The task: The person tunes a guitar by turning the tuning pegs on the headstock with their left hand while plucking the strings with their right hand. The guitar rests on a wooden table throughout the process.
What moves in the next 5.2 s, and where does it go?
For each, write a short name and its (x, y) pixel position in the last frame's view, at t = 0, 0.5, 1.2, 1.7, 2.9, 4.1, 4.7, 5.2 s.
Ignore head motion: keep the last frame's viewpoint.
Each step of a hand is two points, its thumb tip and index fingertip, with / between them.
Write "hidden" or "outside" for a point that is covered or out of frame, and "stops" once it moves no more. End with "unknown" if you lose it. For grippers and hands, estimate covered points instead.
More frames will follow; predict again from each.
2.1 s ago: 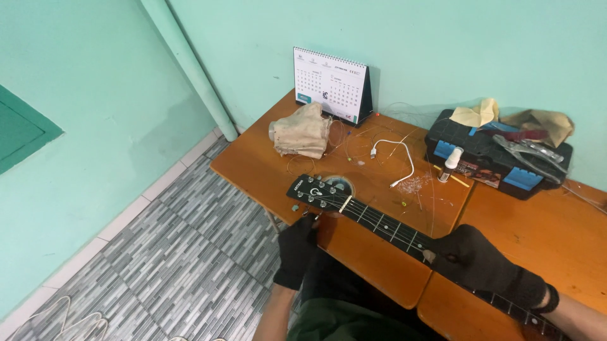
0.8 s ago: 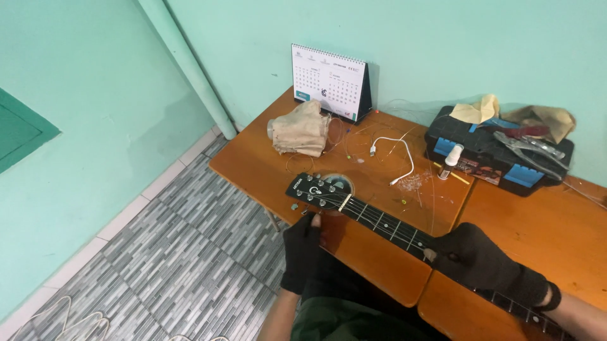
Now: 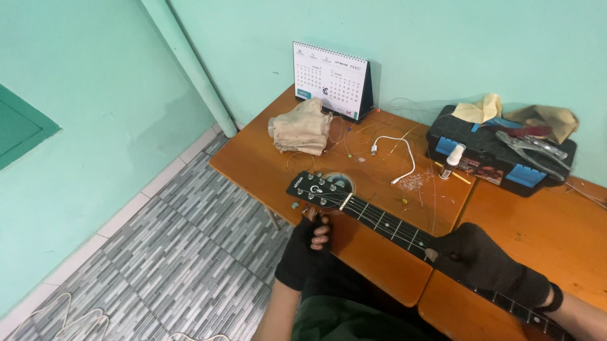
left hand: (312, 213)/(322, 221) (315, 215)/(326, 233) (307, 239)/(316, 240) (308, 216)/(322, 222) (311, 212)/(325, 222) (311, 209)/(326, 227) (307, 210)/(324, 226) (318, 218)/(322, 224)

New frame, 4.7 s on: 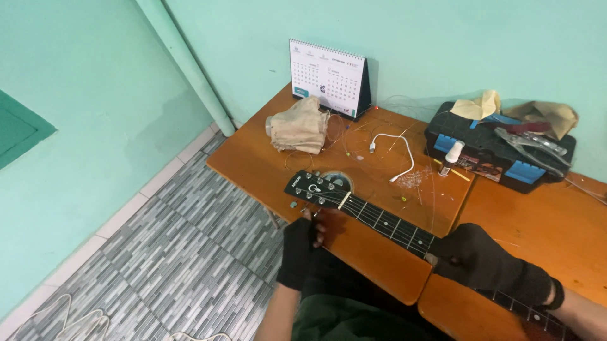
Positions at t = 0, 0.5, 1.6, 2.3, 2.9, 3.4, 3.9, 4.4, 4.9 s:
left hand: (306, 211)/(323, 226) (317, 218)/(321, 224) (318, 219)/(320, 228) (317, 213)/(324, 225) (316, 215)/(326, 219) (314, 214)/(322, 216) (319, 212)/(326, 227) (369, 228)/(367, 228) (369, 216)/(366, 226)
right hand: (426, 257)/(454, 268) (425, 258)/(449, 269) (425, 260)/(453, 270) (427, 259)/(455, 271) (427, 258)/(451, 268) (426, 259)/(452, 270) (429, 263)/(461, 270) (431, 262)/(460, 270) (403, 252)/(406, 226)

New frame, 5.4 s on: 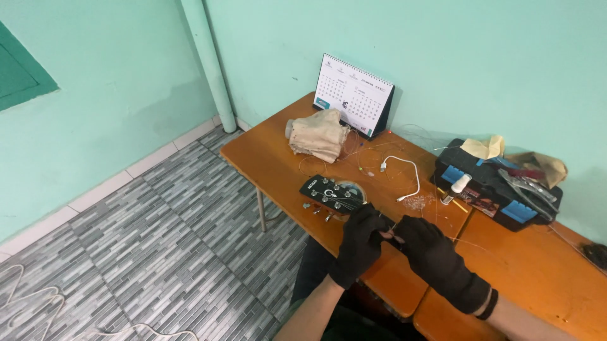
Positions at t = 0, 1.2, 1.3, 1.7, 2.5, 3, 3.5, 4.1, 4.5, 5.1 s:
left hand: (386, 225)/(383, 232) (326, 214)/(330, 221) (331, 213)/(331, 224) (333, 211)/(336, 222) (331, 214)/(333, 217) (332, 214)/(328, 224) (325, 223)/(326, 223) (335, 220)/(335, 223) (333, 217)/(332, 222) (336, 213)/(331, 225)
right hand: (399, 241)/(396, 232) (398, 251)/(400, 251) (399, 251)/(402, 251) (397, 245)/(414, 253) (396, 245)/(417, 255) (395, 245)/(414, 255) (398, 248)/(403, 249) (400, 252)/(402, 251) (397, 248)/(418, 256) (395, 249)/(411, 254)

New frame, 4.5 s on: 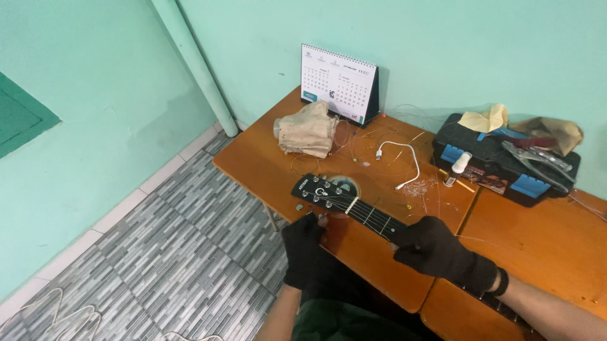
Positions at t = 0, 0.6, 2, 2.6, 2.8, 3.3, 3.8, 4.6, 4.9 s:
right hand: (386, 249)/(410, 255) (384, 251)/(403, 254) (382, 246)/(402, 254) (383, 248)/(408, 255) (384, 249)/(407, 254) (386, 251)/(397, 255) (392, 253)/(412, 257) (393, 254)/(408, 257) (394, 251)/(402, 255)

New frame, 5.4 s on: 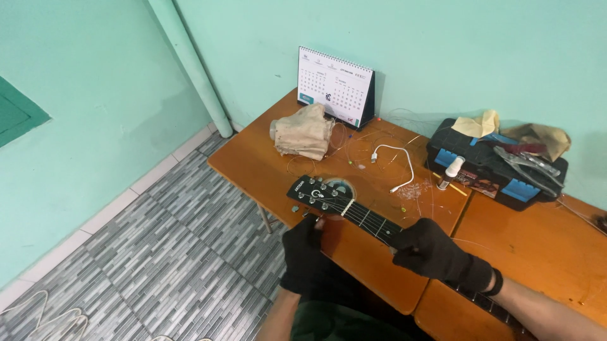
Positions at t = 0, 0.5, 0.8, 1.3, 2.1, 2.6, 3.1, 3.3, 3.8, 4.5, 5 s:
right hand: (390, 256)/(397, 256) (391, 254)/(398, 256) (392, 255)/(396, 255) (390, 258)/(403, 258) (385, 253)/(407, 258) (386, 253)/(408, 259) (383, 253)/(409, 259) (384, 254)/(410, 260) (384, 256)/(410, 259) (385, 252)/(409, 259) (392, 258)/(397, 257)

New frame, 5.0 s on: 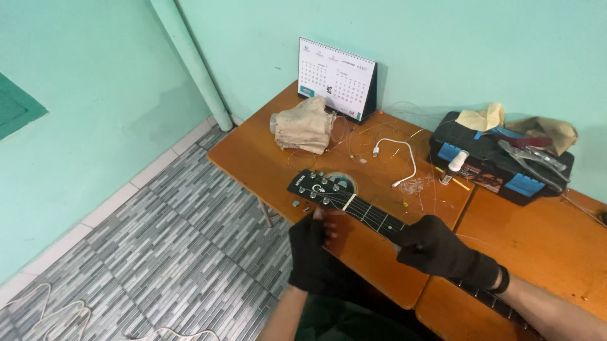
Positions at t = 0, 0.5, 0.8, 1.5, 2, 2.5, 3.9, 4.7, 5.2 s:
right hand: (393, 255)/(397, 254) (395, 255)/(405, 257) (395, 255)/(408, 259) (395, 256)/(405, 258) (390, 253)/(410, 258) (388, 251)/(413, 259) (432, 265)/(443, 274) (432, 265)/(447, 275) (430, 264)/(453, 277)

